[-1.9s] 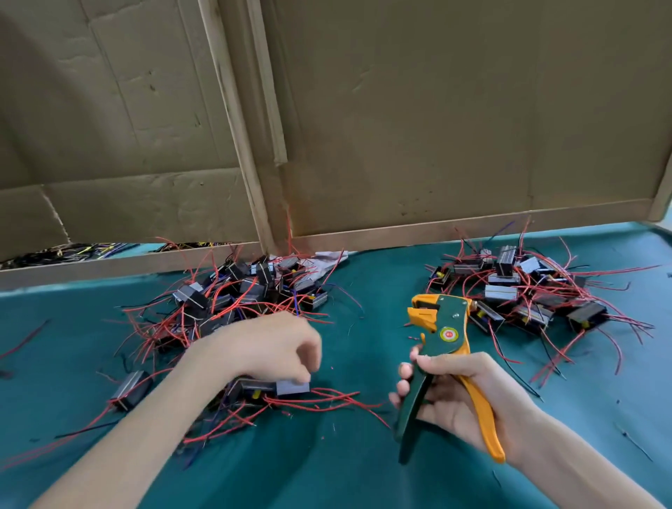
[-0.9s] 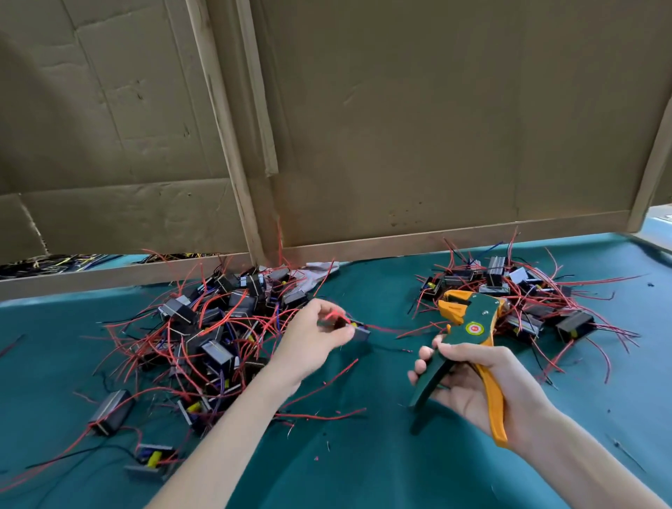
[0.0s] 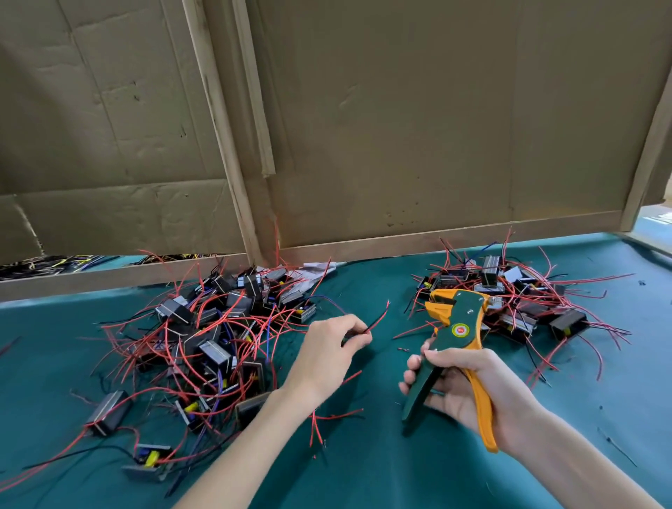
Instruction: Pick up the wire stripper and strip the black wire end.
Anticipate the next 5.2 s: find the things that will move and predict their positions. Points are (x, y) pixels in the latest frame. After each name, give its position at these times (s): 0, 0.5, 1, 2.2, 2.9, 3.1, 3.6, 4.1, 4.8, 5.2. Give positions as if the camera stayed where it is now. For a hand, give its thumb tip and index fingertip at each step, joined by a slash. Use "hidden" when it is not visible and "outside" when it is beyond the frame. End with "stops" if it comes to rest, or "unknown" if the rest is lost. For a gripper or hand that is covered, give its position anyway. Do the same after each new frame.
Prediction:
green and orange wire stripper: (457, 346) (443, 353) (445, 365) (450, 377) (445, 370) (446, 370) (444, 375) (445, 379) (424, 370) (424, 369)
black module with red and black wires: (331, 353) (330, 346) (329, 350) (326, 361) (342, 349) (334, 349) (334, 356) (330, 358) (331, 339) (480, 227)
left hand: (369, 336)/(371, 338) (360, 291)/(364, 293) (386, 305)/(380, 307) (385, 323)/(375, 331) (377, 299)/(387, 321) (372, 303)/(381, 325) (375, 312)/(388, 335) (374, 315)/(378, 344) (348, 286)/(363, 299) (472, 200)/(481, 191)
right hand: (424, 364)/(419, 354) (405, 383)/(401, 373) (403, 403)/(401, 390) (399, 417)/(419, 419) (402, 406)/(407, 403) (403, 407)/(407, 404) (399, 410)/(407, 409) (397, 418)/(411, 419) (401, 410)/(391, 405) (406, 390)/(388, 393)

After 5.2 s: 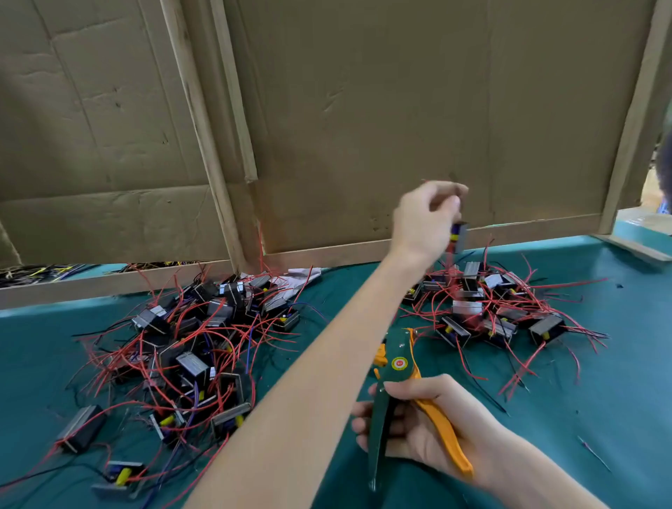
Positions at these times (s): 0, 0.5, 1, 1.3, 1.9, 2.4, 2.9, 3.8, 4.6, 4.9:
green and orange wire stripper: (400, 379) (402, 372) (398, 372) (407, 364) (422, 355) (433, 344) (418, 354) (413, 367) (426, 357) (416, 370)
black module with red and black wires: (456, 235) (485, 267) stops
black module with red and black wires: (287, 320) (292, 320) (296, 320) (322, 353) (337, 356) (325, 326) (293, 338) (288, 355) (299, 342) (303, 351)
left hand: (449, 208)/(458, 198) (335, 285)/(346, 278) (298, 324)/(290, 306) (324, 349)/(312, 328) (349, 315)/(341, 306) (328, 288)/(333, 282) (331, 292)/(340, 281) (350, 316)/(349, 320) (341, 290)/(349, 308) (354, 300)/(361, 308)
right hand: (381, 400)/(364, 403) (383, 389)/(357, 382) (380, 391)/(356, 387) (388, 381)/(366, 376) (403, 365)/(381, 358) (412, 353)/(386, 343) (390, 377)/(371, 363) (378, 408)/(371, 382) (386, 400)/(381, 374) (379, 419)/(373, 390)

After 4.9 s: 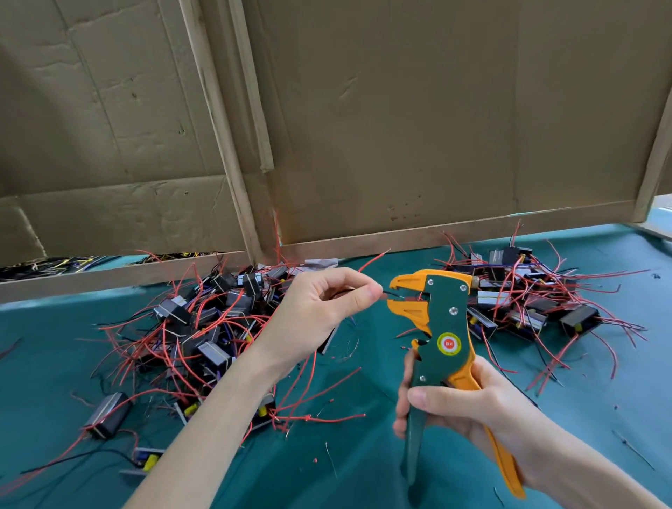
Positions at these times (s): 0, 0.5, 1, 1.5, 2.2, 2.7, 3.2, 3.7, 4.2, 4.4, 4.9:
green and orange wire stripper: (446, 361) (450, 362) (449, 355) (442, 361) (438, 360) (443, 357) (439, 358) (433, 366) (434, 370) (436, 371) (448, 369)
black module with red and black wires: (328, 340) (327, 343) (336, 318) (516, 230) (471, 248) stops
black module with red, black and blue wires: hidden hidden hidden hidden (290, 285) (297, 291) (311, 327) (329, 342) (322, 350) (321, 353) (320, 355)
left hand: (377, 289)/(384, 298) (378, 297)/(385, 306) (364, 257)/(374, 265) (498, 228)/(497, 205) (289, 290)/(278, 269) (305, 262)/(314, 261) (341, 291)/(341, 291) (356, 303)/(361, 304) (367, 308)/(369, 315) stops
right hand: (409, 411)/(399, 381) (408, 411)/(410, 394) (400, 390)/(395, 373) (397, 393)/(389, 375) (398, 390)/(390, 383) (398, 384)/(393, 381) (400, 402)/(392, 381) (393, 416)/(384, 388) (391, 417)/(385, 393) (391, 413)/(387, 394) (394, 395)/(422, 416)

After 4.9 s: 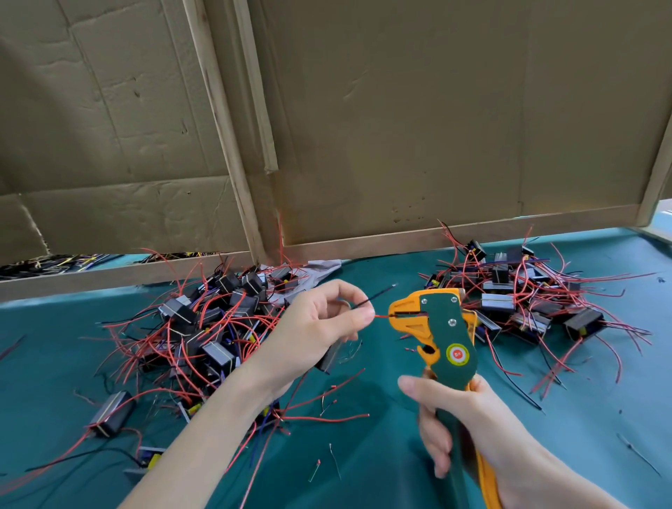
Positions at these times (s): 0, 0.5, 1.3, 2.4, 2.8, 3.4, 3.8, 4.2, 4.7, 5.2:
green and orange wire stripper: (456, 372) (454, 366) (446, 387) (451, 367) (447, 367) (456, 363) (460, 361) (462, 361) (458, 353) (441, 373)
black module with red, black and blue wires: (328, 357) (333, 353) (311, 360) (572, 279) stops
black module with red and black wires: hidden hidden hidden hidden hidden (344, 335) (334, 427) (323, 432) (338, 344) (326, 355)
left hand: (376, 308)/(374, 317) (376, 304)/(384, 323) (366, 327)/(372, 347) (329, 274)/(352, 268) (291, 319)/(294, 322) (346, 271)/(349, 272) (316, 353)/(334, 361) (354, 383)/(358, 386) (332, 298)/(346, 289) (353, 311)/(364, 301)
right hand: (401, 397)/(429, 418) (406, 409)/(406, 390) (387, 425)/(421, 444) (412, 391)/(406, 381) (409, 389)/(404, 380) (416, 378)/(411, 367) (421, 372)/(414, 362) (422, 373)/(416, 362) (418, 387)/(410, 371) (402, 429)/(395, 404)

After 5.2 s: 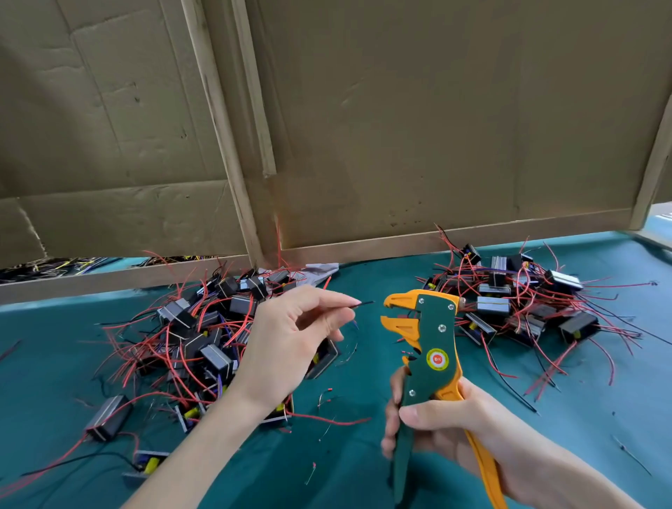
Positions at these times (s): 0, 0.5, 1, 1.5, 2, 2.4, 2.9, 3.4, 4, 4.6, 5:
green and orange wire stripper: (435, 376) (431, 388) (443, 392) (456, 356) (436, 386) (436, 395) (451, 364) (450, 363) (457, 359) (472, 348) (473, 349)
black module with red and black wires: (321, 358) (320, 372) (325, 374) (324, 362) (332, 345) (338, 331) (346, 315) (568, 238) (561, 271) stops
black module with red and black wires: (277, 411) (277, 411) (277, 411) (277, 411) (277, 411) (277, 411) (277, 411) (277, 411) (273, 407) (297, 400) (343, 368)
left hand: (348, 314)/(359, 304) (361, 331)/(369, 329) (363, 327)/(371, 331) (341, 309)/(339, 303) (370, 331)/(368, 335) (362, 342)/(361, 351) (369, 270)/(372, 278) (514, 254)/(491, 212) (281, 416)/(297, 392) (283, 385)/(301, 370) (332, 338)/(326, 336)
right hand: (396, 430)/(389, 406) (390, 438)/(386, 417) (385, 424)/(405, 435) (413, 392)/(409, 379) (394, 440)/(393, 421) (391, 440)/(409, 439) (397, 401)/(394, 384) (405, 380)/(401, 376) (413, 367)/(413, 367) (429, 349)/(425, 346) (426, 352)/(425, 352)

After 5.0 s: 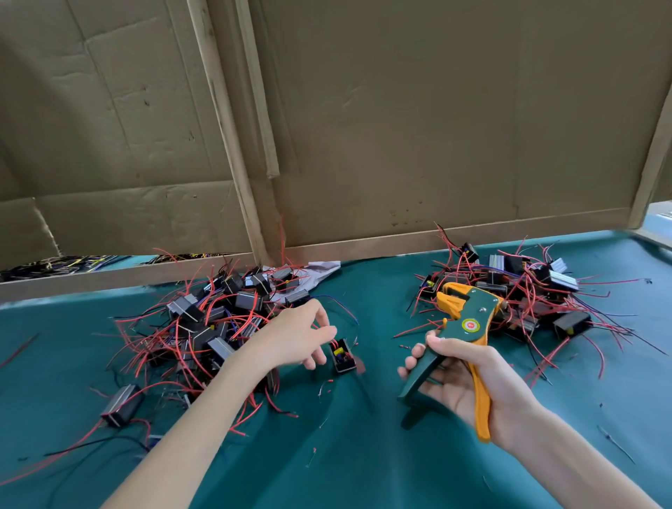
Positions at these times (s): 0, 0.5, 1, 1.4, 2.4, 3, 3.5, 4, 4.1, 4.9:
green and orange wire stripper: (466, 341) (458, 344) (439, 355) (428, 370) (427, 376) (437, 373) (436, 360) (432, 370) (430, 372) (429, 366)
black module with red and black wires: (341, 356) (345, 362) hidden hidden hidden (314, 356) (321, 353) (329, 349) (328, 351) (323, 337)
left hand: (333, 331)/(328, 330) (366, 349)/(367, 348) (334, 275)/(334, 289) (363, 301)/(366, 308) (368, 312)/(368, 321) (363, 312)/(361, 323) (344, 298)/(366, 331) (376, 314)/(379, 318) (376, 313)/(378, 323) (351, 303)/(355, 311)
right hand: (422, 344)/(421, 345) (415, 353)/(414, 351) (396, 380)/(397, 375) (383, 399)/(384, 392) (382, 411)/(382, 402) (384, 400)/(412, 415) (392, 401)/(392, 382) (385, 407)/(389, 393) (385, 411)/(389, 398) (384, 403)/(383, 387)

